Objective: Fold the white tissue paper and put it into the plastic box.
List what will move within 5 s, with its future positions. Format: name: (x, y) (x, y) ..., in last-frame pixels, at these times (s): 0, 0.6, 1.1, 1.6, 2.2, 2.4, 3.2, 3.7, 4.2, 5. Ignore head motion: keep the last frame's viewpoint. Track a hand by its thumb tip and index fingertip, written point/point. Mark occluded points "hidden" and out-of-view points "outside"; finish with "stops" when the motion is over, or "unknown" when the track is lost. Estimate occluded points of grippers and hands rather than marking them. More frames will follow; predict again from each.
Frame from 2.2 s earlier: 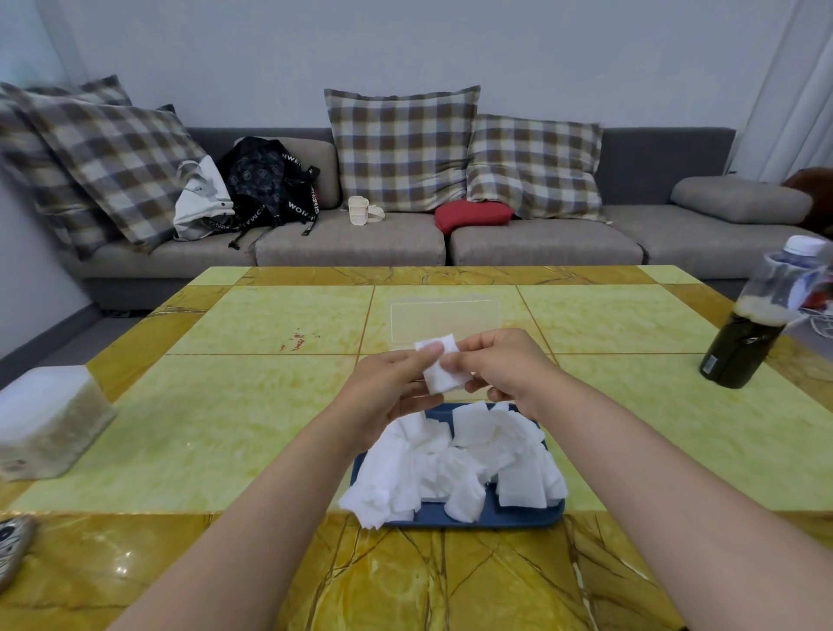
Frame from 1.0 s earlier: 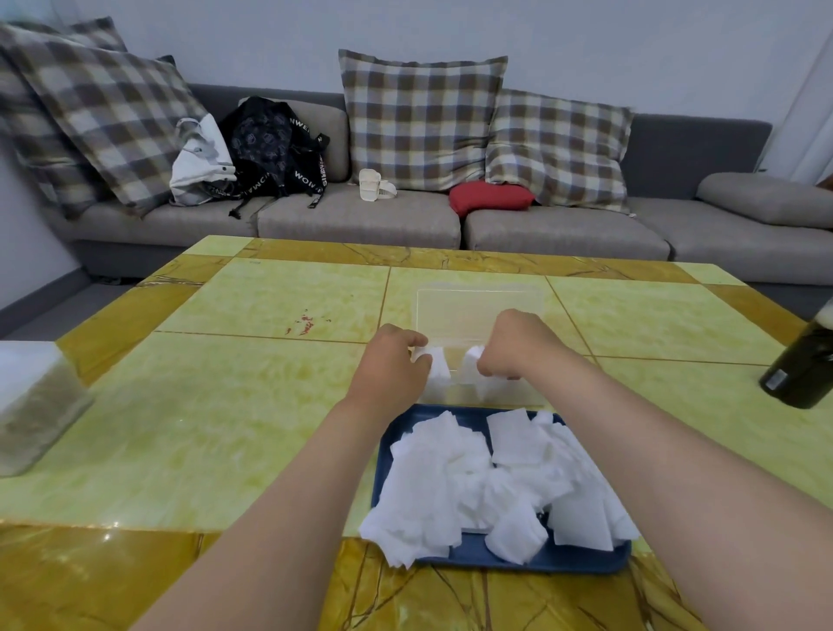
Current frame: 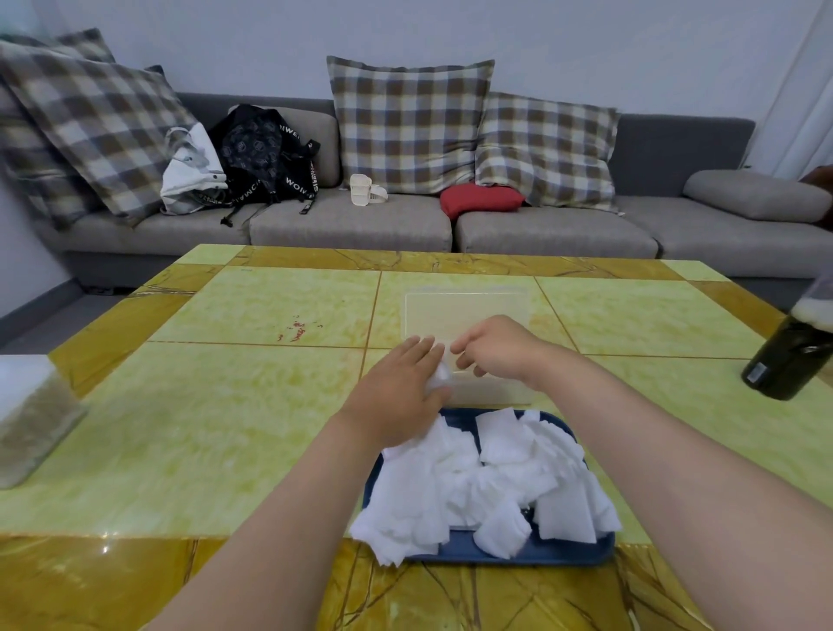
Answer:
white folded tissue: (501, 436) (491, 435) (486, 403) (469, 372) (480, 372) (478, 369) (475, 378) (465, 383) (468, 389) (487, 382)
white folded tissue: hidden hidden hidden hidden hidden hidden hidden (539, 447) (547, 397) (497, 372)
left hand: (448, 380)/(439, 337) (468, 414)/(473, 402) (467, 394)/(458, 399) (435, 371)/(440, 378) (464, 348)/(474, 367) (457, 361)/(471, 373) (475, 369)/(470, 382) (457, 380)/(459, 390) (461, 385)/(460, 395) (473, 353)/(486, 375)
right hand: (470, 353)/(451, 356) (499, 429)/(504, 425) (489, 377)/(490, 386) (500, 368)/(499, 368) (486, 360)/(487, 354) (487, 356)/(495, 353) (476, 364)/(491, 364) (563, 442)/(517, 417) (541, 390)/(548, 388) (493, 365)/(499, 360)

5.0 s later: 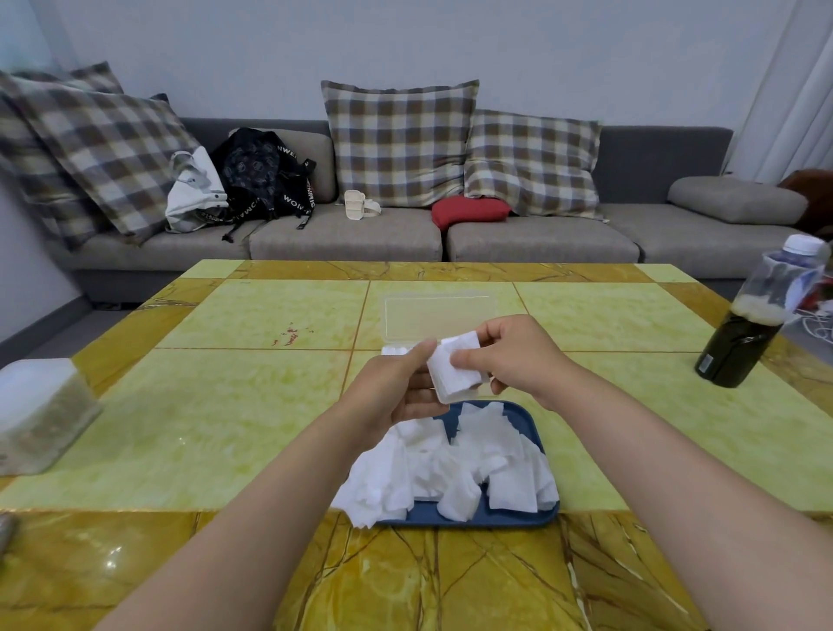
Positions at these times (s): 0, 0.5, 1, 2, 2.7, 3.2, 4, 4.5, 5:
white folded tissue: (450, 373) (443, 377) (448, 368) (447, 351) (428, 368) hidden hidden hidden hidden
white folded tissue: (457, 363) (457, 355) (448, 368) (446, 351) (427, 368) hidden hidden hidden hidden
white folded tissue: hidden hidden hidden hidden hidden hidden (498, 430) (440, 376) (428, 367)
white folded tissue: hidden hidden hidden hidden hidden hidden hidden (481, 445) (474, 414)
left hand: (435, 347)/(449, 366) (429, 368)/(436, 372) (446, 352)/(450, 365) (407, 355)/(407, 341) (428, 371)/(423, 336) (433, 368)/(433, 332) (480, 405)/(472, 392) (432, 380)/(434, 376) (417, 367)/(424, 373)
right hand: (453, 357)/(459, 353) (460, 345)/(460, 345) (448, 353)/(458, 355) (458, 354)/(468, 353) (442, 363)/(436, 368) (465, 349)/(447, 348) (487, 400)/(484, 399) (476, 421)/(478, 417) (478, 398)/(478, 395)

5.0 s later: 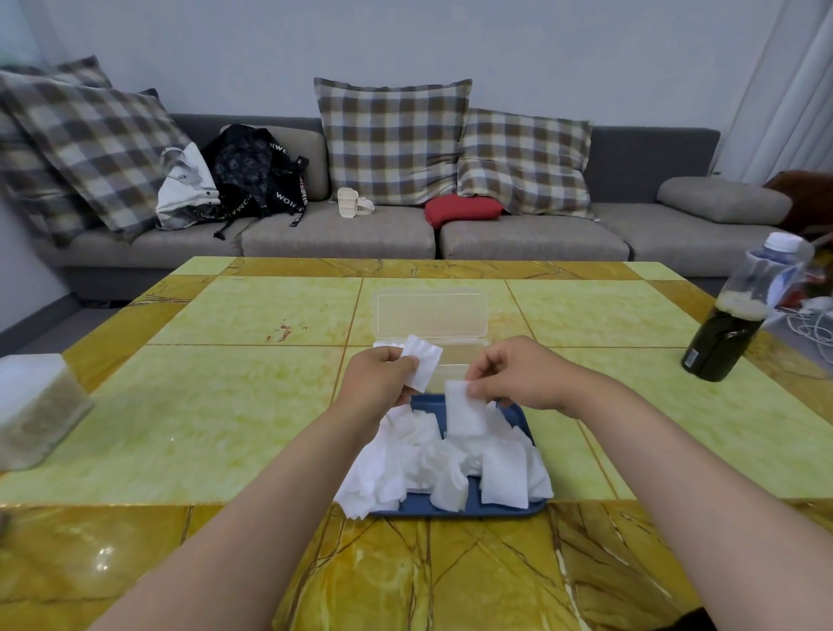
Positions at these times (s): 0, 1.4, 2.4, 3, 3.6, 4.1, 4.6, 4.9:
white folded tissue: (420, 362) (426, 363) (407, 355) (433, 352) (374, 340) (350, 355) (362, 353) (405, 368)
white folded tissue: (466, 407) (426, 363) hidden hidden hidden hidden hidden hidden
white folded tissue: hidden (470, 426) (459, 353) (439, 346) (374, 340) hidden hidden hidden
white folded tissue: hidden hidden (428, 390) (428, 390) (428, 390) (390, 389) (388, 366) (419, 358)
left hand: (410, 362)/(417, 367) (420, 360)/(420, 365) (396, 358)/(406, 365) (422, 349)/(437, 354) (373, 343)/(376, 349) (343, 363)/(343, 365) (354, 357)/(364, 361) (407, 360)/(408, 366)
right hand: (470, 391)/(469, 388) (475, 417)/(468, 414) (469, 357)/(464, 351) (446, 347)/(452, 347) (470, 386)/(471, 386) (414, 376)/(382, 381) (403, 351)/(401, 356) (424, 341)/(412, 336)

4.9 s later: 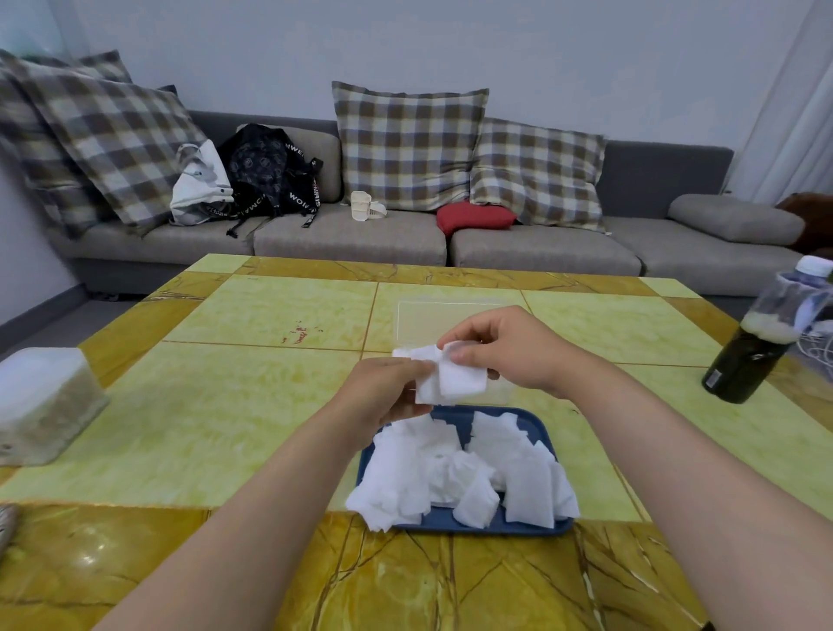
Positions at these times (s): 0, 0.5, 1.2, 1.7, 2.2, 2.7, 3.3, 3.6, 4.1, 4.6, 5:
white folded tissue: (429, 377) (458, 380) (440, 382) (460, 379) (452, 377) (469, 384) (440, 377) (474, 378) (470, 383) (449, 372) (462, 376)
white folded tissue: (462, 371) (468, 380) (443, 382) hidden hidden hidden hidden hidden hidden hidden hidden
white folded tissue: (530, 489) (530, 489) (530, 489) (530, 491) (509, 417) (485, 370) (479, 375) (475, 378) (470, 383) (449, 372) (480, 333)
left hand: (432, 369)/(432, 375) (442, 377)/(457, 379) (446, 395)/(442, 375) (473, 397)/(460, 376) (451, 375)/(450, 377) (467, 383)/(468, 386) (440, 372)/(439, 376) (457, 370)/(463, 372) (454, 354)/(461, 370) (434, 354)/(442, 365) (457, 376)/(460, 378)
right hand: (451, 351)/(440, 345) (445, 369)/(439, 351) (461, 354)/(459, 359) (516, 480)/(513, 454) (503, 397)/(501, 391) (492, 354)/(486, 362) (490, 353)/(479, 359) (482, 351)/(474, 354) (473, 356)/(475, 348) (464, 371)/(456, 374) (504, 325)/(490, 327)

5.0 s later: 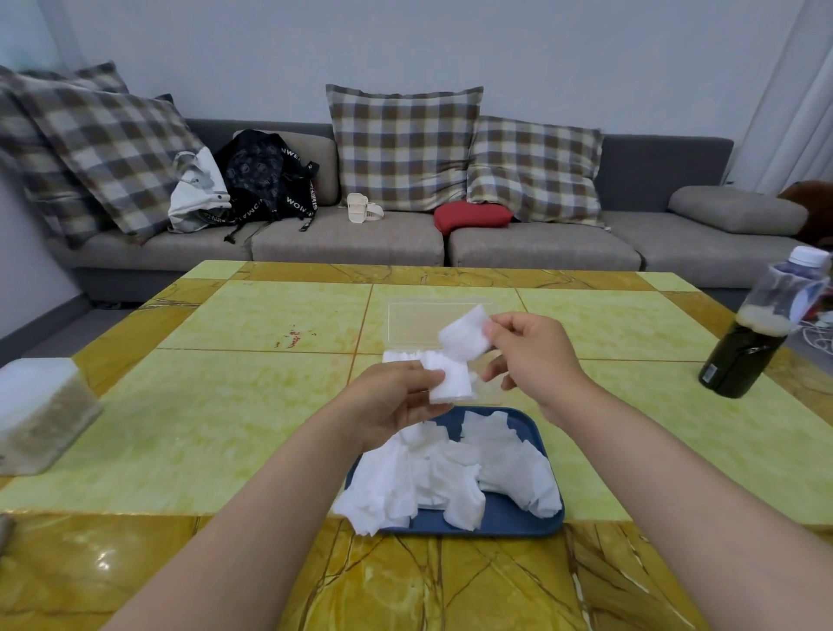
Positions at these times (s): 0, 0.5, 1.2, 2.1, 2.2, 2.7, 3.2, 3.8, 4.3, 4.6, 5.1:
white folded tissue: (449, 377) (458, 380) (449, 359) (455, 371) (453, 369) (461, 348) (439, 373) (442, 380) hidden hidden hidden
white folded tissue: (466, 334) (458, 380) (449, 359) (455, 371) (453, 369) (460, 348) (438, 373) (442, 380) hidden hidden hidden
white folded tissue: hidden hidden hidden hidden hidden hidden hidden hidden (482, 428) (485, 419) (442, 368)
left hand: (443, 377)/(448, 380) (441, 357)/(459, 371) (430, 348)/(447, 353) (454, 373)/(454, 364) (449, 377)/(451, 360) (425, 361)/(420, 338) (430, 378)/(424, 339) (450, 393)/(443, 347) (455, 397)/(465, 386) (470, 410)/(469, 389) (431, 372)/(437, 371)
right hand: (490, 325)/(476, 328) (458, 356)/(452, 342) (454, 346)/(454, 344) (453, 359)/(460, 351) (453, 360)/(452, 362) (464, 347)/(484, 349) (441, 346)/(451, 367) (456, 357)/(446, 368) (510, 422)/(474, 414) (501, 404)/(486, 411) (485, 402)/(467, 392)

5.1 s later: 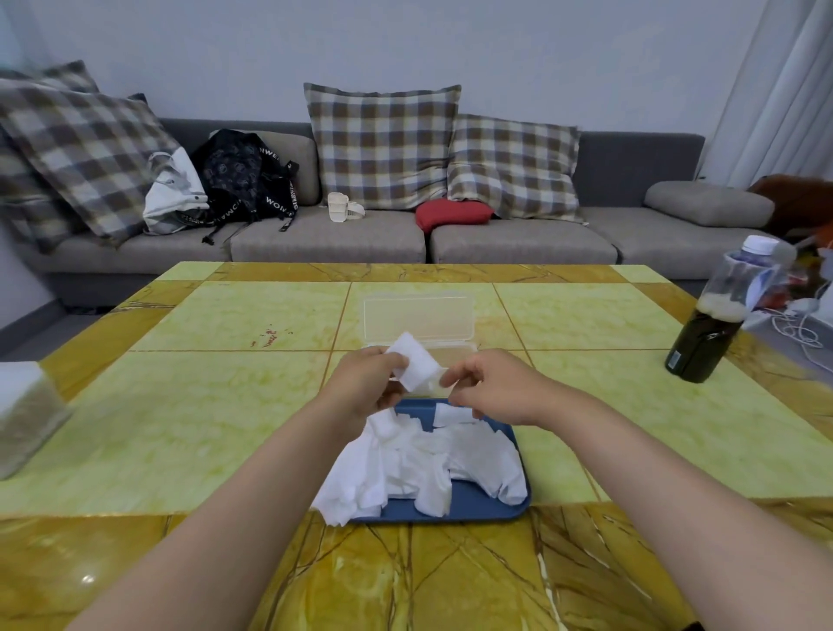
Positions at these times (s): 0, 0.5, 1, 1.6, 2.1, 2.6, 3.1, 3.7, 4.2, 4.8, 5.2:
white folded tissue: (413, 360) (394, 364) (430, 395) (412, 382) (433, 364) (426, 351) (438, 364) (441, 354) (432, 349) (388, 357) (403, 366)
white folded tissue: hidden (433, 397) (452, 389) (449, 363) (436, 363) (426, 351) (438, 364) (441, 354) (432, 349) (388, 357) (403, 366)
white folded tissue: hidden hidden hidden (439, 456) (439, 456) (439, 456) (439, 456) (439, 456) (439, 456) (426, 462) (444, 382)
left hand: (402, 365)/(408, 363) (383, 368)/(388, 372) (426, 383)/(432, 388) (409, 372)/(405, 374) (410, 348)/(426, 355) (405, 344)/(415, 349) (419, 352)/(434, 355) (423, 363)/(439, 348) (421, 364)/(432, 349) (384, 361)/(384, 360) (394, 360)/(399, 362)
right hand: (455, 392)/(437, 384) (441, 377)/(440, 391) (444, 367)/(436, 383) (449, 364)/(440, 356) (437, 366)/(442, 349) (441, 336)/(446, 337) (445, 350)/(450, 355) (443, 345)/(448, 342) (440, 338)/(446, 337) (427, 456)/(422, 435) (440, 375)/(436, 376)

